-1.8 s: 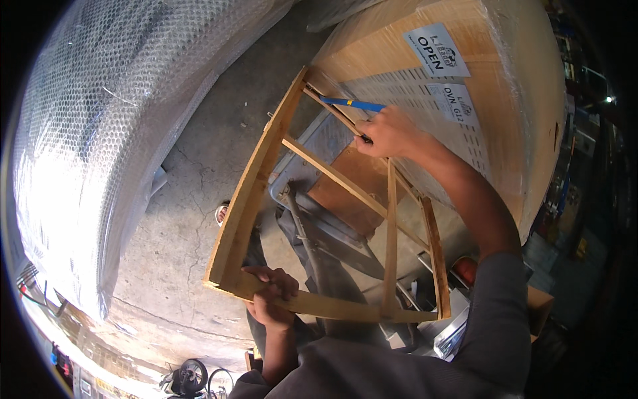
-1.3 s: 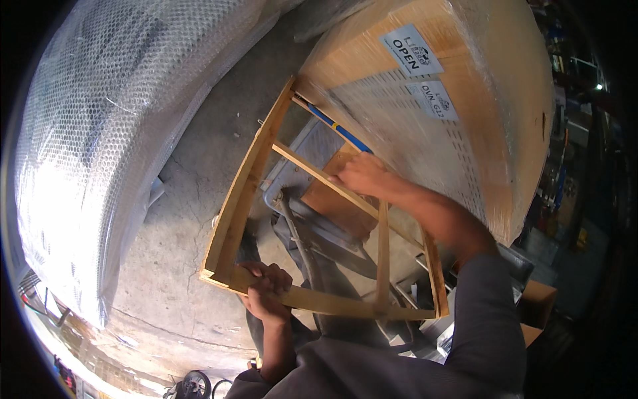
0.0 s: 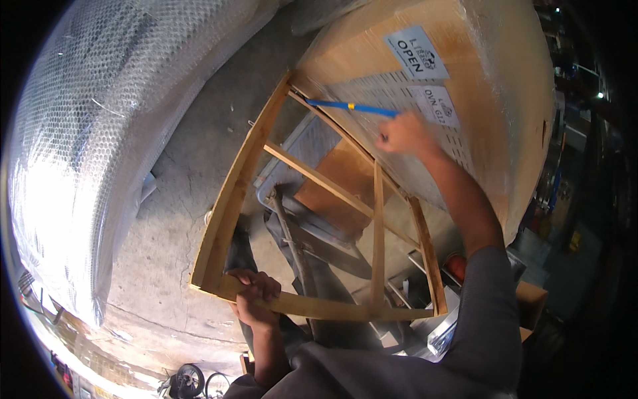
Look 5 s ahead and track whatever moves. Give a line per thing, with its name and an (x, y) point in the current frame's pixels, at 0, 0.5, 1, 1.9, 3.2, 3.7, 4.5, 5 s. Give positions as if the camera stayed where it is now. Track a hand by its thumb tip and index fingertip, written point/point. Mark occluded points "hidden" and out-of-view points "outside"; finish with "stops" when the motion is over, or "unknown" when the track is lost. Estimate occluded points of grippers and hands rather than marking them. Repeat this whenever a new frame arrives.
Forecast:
blue crowbar with yellow band: (354, 107) (345, 122) (345, 127) (333, 123) (362, 138) (373, 163) (376, 146) (368, 147)
wooden crate frame: (321, 204) (328, 198) (326, 198) (323, 196) (331, 210) (354, 207) (345, 207) (346, 210)
left hand: (252, 288)/(243, 279) (243, 295)/(234, 277) (246, 295)/(239, 283) (246, 294)/(241, 286) (248, 287)/(242, 278) (281, 272)/(267, 259) (270, 274)/(258, 264) (269, 274)/(257, 264)
right hand: (383, 141)/(390, 138) (362, 181)/(369, 170) (357, 184)/(371, 178) (329, 179)/(345, 174) (396, 146)/(389, 157) (404, 174)/(394, 181) (408, 155)/(403, 160) (386, 157)/(388, 163)

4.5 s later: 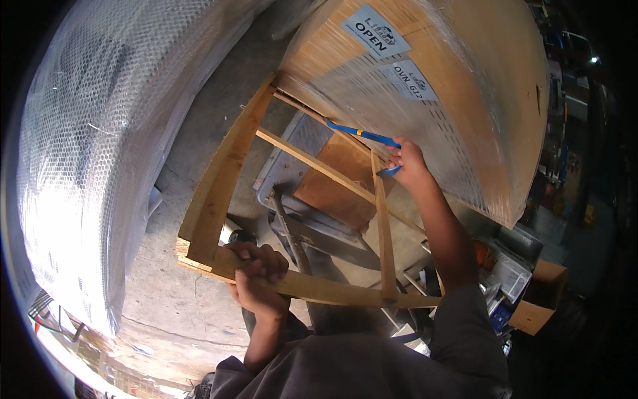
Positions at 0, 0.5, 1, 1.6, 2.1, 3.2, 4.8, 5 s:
blue crowbar with yellow band: (363, 134) (355, 135) (354, 130) (507, 226) (537, 281) (353, 132) (312, 168) (313, 167)
wooden crate frame: (322, 193) (326, 195) (329, 198) (413, 173) (433, 136) (426, 116) (418, 126) (421, 136)
left hand: (254, 263)/(243, 255) (255, 264)/(244, 256) (228, 266)/(236, 261) (312, 69)/(336, 95) outside/(377, 30) outside outside outside
right hand: (397, 138)/(392, 144) (375, 143)/(377, 149) (374, 128)/(375, 139) (549, 281)/(544, 268) (549, 362)/(558, 340) (373, 168)/(371, 155) (300, 226)/(299, 222) (302, 219)/(296, 208)

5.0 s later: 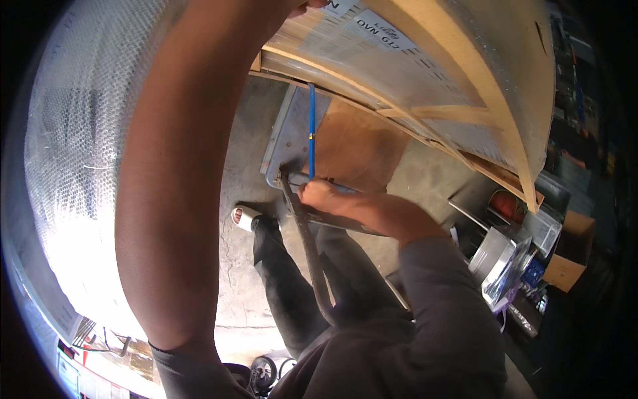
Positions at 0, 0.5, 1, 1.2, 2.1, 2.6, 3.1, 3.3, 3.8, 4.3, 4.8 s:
blue crowbar with yellow band: (312, 138) (328, 101) (294, 100) (297, 100) (284, 104) (273, 123) (280, 114) (271, 125) (269, 120) (313, 92) (289, 93)
wooden crate frame: (391, 88) (405, 83) (400, 75) (395, 71) (389, 67) (379, 70) (400, 85) (390, 76) (389, 69) (400, 61) (393, 63)
right hand: (311, 192)/(303, 182) (340, 143)/(342, 142) (321, 139)/(323, 136) (328, 138)/(330, 134) (281, 153)/(284, 154) (262, 184)/(262, 181) (281, 169)/(282, 167) (258, 182)/(259, 182) (253, 174)/(251, 171) (337, 121)/(350, 117) (287, 124)/(301, 125)

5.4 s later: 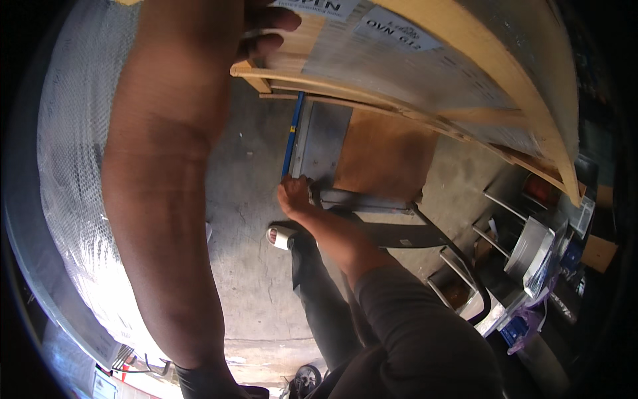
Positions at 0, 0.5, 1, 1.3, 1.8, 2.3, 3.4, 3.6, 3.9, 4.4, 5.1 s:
blue crowbar with yellow band: (292, 132) (318, 125) (318, 170) (321, 192) (369, 318) outside (538, 320) (540, 300) (533, 277) (535, 234) (540, 220)
wooden crate frame: (404, 92) (422, 133) (443, 209) (442, 226) (419, 212) (438, 257) (402, 177) (401, 165) (395, 168) (517, 219) (529, 211)
right hand: (283, 188)/(285, 189) (323, 166)/(341, 166) (297, 255)/(300, 250) (319, 322)/(324, 321) (366, 366)/(374, 357) outside (541, 334)/(537, 341) (545, 313)/(541, 318) (541, 295)/(536, 301) (537, 247)/(535, 248) (545, 225)/(538, 233)

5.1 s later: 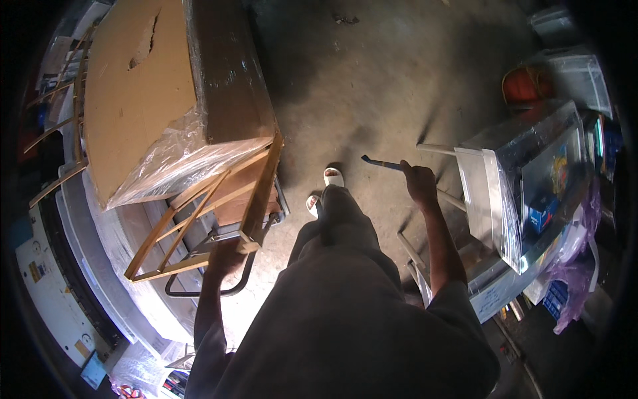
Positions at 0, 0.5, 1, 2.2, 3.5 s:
blue crowbar with yellow band: (386, 165) (384, 160) (406, 116) (329, 150) (310, 115)
wooden crate frame: (209, 209) (213, 215) (222, 213) (208, 224) (233, 211)
left hand: (247, 252)/(244, 245) (264, 245)/(260, 239) (298, 222)/(289, 223) (277, 259)/(270, 256) (240, 278)/(226, 271)
right hand: (402, 165)/(409, 181) (404, 157)/(412, 173) (417, 111)/(427, 123) (356, 143)/(372, 151) (334, 119)/(332, 119)

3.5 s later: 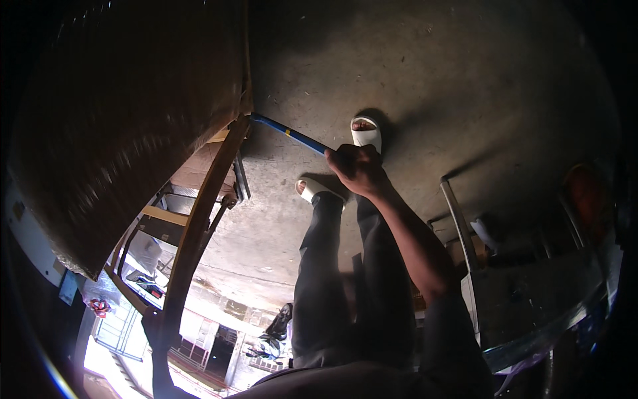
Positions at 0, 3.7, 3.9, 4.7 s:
blue crowbar with yellow band: (290, 134) (247, 168) (246, 163) (227, 151)
wooden crate frame: (169, 221) hidden hidden (162, 260)
right hand: (331, 158)/(327, 159) (265, 183)/(273, 185) (262, 179)/(271, 179) (248, 160)/(262, 156)

